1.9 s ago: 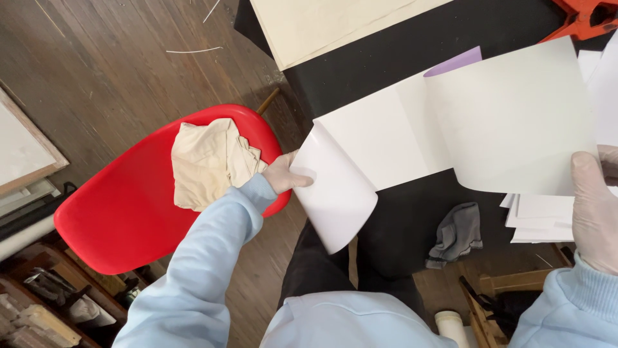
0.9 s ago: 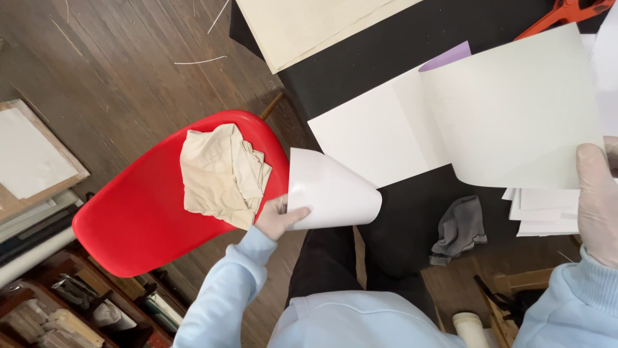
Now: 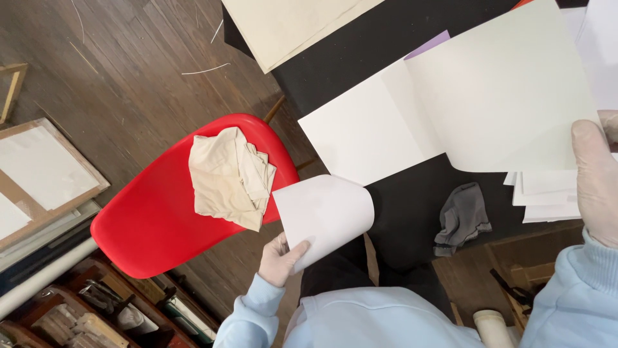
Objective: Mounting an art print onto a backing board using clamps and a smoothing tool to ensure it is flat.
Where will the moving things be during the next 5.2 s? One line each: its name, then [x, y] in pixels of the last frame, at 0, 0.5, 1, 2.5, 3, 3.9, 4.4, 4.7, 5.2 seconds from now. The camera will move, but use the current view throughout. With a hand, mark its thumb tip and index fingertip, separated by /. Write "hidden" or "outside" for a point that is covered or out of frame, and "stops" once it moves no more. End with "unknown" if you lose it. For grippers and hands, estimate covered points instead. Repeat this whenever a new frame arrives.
glossy white release sheet: [323, 214] [317, 228] [398, 226] [457, 47] [456, 43] [475, 63] [473, 78] [466, 85] [438, 91]
purple art print with white back: [502, 92] [505, 88] [440, 53] [397, 91] [478, 106] [467, 138] [468, 138] [355, 90] hidden
left hand: [305, 244]/[304, 233] [298, 260]/[296, 250] [271, 239]/[299, 155] [422, 9]/outside [414, 0]/outside [414, 132]/[405, 114] [408, 129]/[405, 116] [399, 133]/[397, 119] [389, 138]/[389, 126]
right hand: [580, 125]/[572, 122] [583, 117]/[576, 115] [497, 111]/[505, 97] [450, 120]/[504, 121] [468, 119]/[481, 116] [451, 163]/[462, 145] [439, 182]/[458, 169] [438, 191]/[458, 179] [466, 177]/[500, 157]

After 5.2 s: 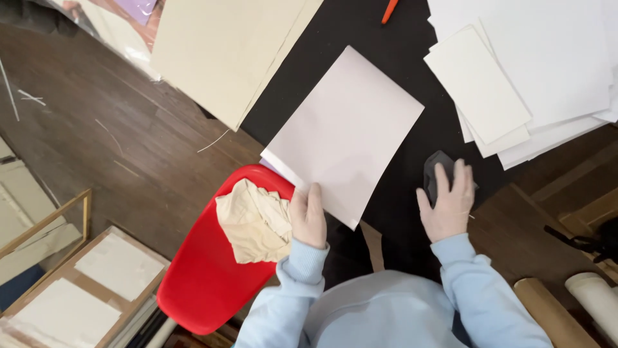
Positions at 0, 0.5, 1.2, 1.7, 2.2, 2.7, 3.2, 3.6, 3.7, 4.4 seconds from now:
glossy white release sheet: [345, 135] [335, 126] [325, 127] [326, 130] [328, 127] [330, 120] [335, 125] [335, 119] [332, 119] [339, 113]
dark grey cloth: [440, 172] [413, 99] [369, 91] [358, 71] [340, 65] [336, 80] [333, 112] [358, 83] [355, 98] [368, 155]
left hand: [316, 186]/[319, 174] [315, 178]/[321, 175] [317, 176]/[323, 169] [317, 180]/[323, 178] [314, 179]/[320, 171] [315, 168]/[317, 156] stops
right hand: [420, 190]/[440, 165] [419, 119]/[411, 93] [381, 115]/[364, 93] [374, 91]/[351, 69] [358, 85]/[333, 64] [353, 99]/[328, 81] [353, 123]/[329, 112] [373, 93]/[353, 86] [374, 112]/[351, 102] [389, 161]/[363, 153]

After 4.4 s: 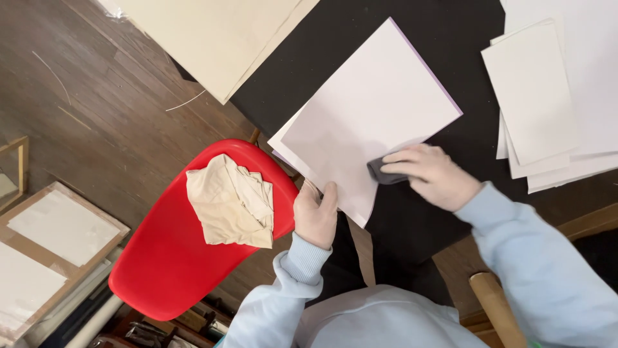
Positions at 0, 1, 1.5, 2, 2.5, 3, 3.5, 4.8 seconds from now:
glossy white release sheet: [365, 118] [391, 106] [400, 133] [417, 126] [435, 119] [412, 128] [420, 121] [447, 124]
dark grey cloth: [388, 169] [368, 116] [431, 71] [388, 95] [362, 133] [426, 127] [386, 192] [408, 107]
left hand: [333, 184]/[332, 168] [325, 180]/[331, 176] [328, 183]/[331, 185] [327, 185]/[326, 179] [337, 183]/[333, 182] [335, 185]/[329, 186] [334, 187]/[327, 187] [324, 183]/[323, 183]
right hand: [413, 179]/[384, 167] [374, 146]/[355, 119] [416, 105]/[407, 72] [379, 129]/[356, 108] [361, 159]/[336, 143] [417, 159]/[397, 139] [385, 214]/[359, 204] [379, 150]/[364, 124]

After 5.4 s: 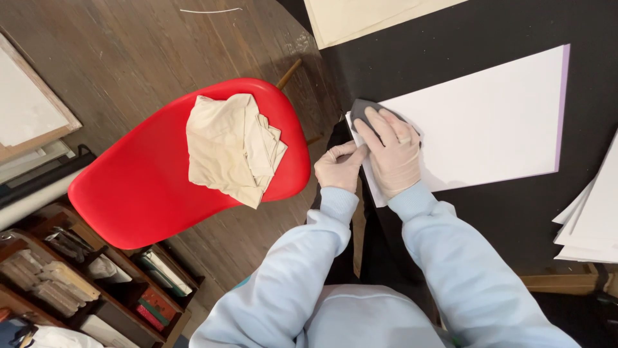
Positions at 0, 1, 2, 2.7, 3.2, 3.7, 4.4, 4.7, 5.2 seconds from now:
glossy white release sheet: [462, 124] [439, 129] [406, 125] outside stops
dark grey cloth: [369, 114] [357, 211] [467, 183] [462, 203] [462, 203] [462, 203] [462, 203] [462, 203] [451, 162]
large cream paper sheets: [367, 15] [367, 15] [367, 15] [367, 15] outside outside outside [480, 55] [462, 70]
left hand: [365, 147]/[359, 145] [356, 138]/[348, 135] [401, 215]/[398, 207] [371, 51]/[330, 35] outside outside [328, 76]/[318, 36] [360, 131]/[354, 104] [364, 144]/[360, 122]
right hand: [370, 143]/[360, 121] [384, 236]/[366, 226] [516, 232]/[545, 215] unknown

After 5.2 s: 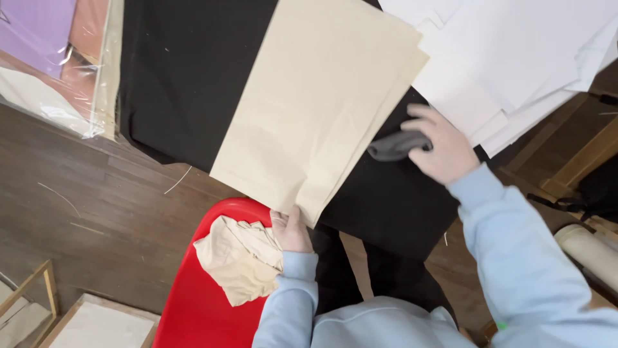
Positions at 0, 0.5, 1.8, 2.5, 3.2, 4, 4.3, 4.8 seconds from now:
dark grey cloth: [399, 146] [419, 136] [351, 110] outside [334, 76] [301, 55] [280, 113] [268, 111]
large cream paper sheets: [319, 104] [331, 63] stops
left hand: [296, 206]/[283, 194] [299, 199]/[270, 188] [339, 146]/[305, 119] [338, 141]/[305, 112] [335, 139]/[304, 112] [368, 40]/outside [375, 52]/outside [365, 61]/[329, 1]
right hand: [415, 152]/[406, 128] [420, 149]/[422, 112] [341, 116]/[324, 99] [324, 10]/outside [301, 93]/[282, 87] [288, 78]/[279, 35] [273, 124]/[251, 108] [262, 130]/[244, 101]

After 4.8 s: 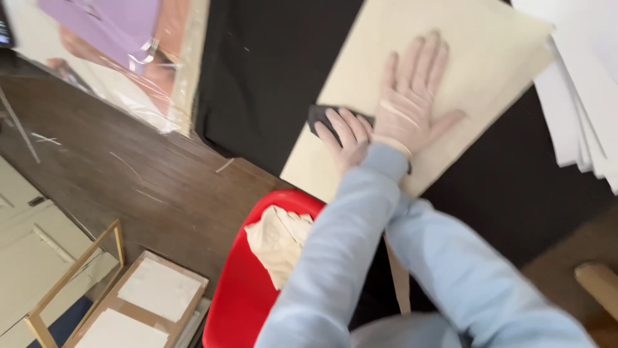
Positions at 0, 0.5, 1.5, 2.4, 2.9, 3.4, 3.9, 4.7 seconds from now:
dark grey cloth: [333, 119] [352, 159] [410, 207] [429, 109] [382, 83] [405, 59] [372, 59] [377, 239]
left hand: [464, 108]/[438, 35] [472, 112]/[453, 40] [375, 128]/[387, 98] [398, 168]/[375, 132] [395, 166]/[372, 129] [401, 156]/[377, 115] [485, 70]/[454, 9] [282, 27]/outside
right hand: [328, 158]/[316, 126] [352, 195]/[342, 175] [389, 228]/[380, 223] [420, 136]/[405, 118] [366, 100]/[351, 88] [405, 86]/[380, 62] [351, 100]/[339, 82] [396, 238]/[373, 229]

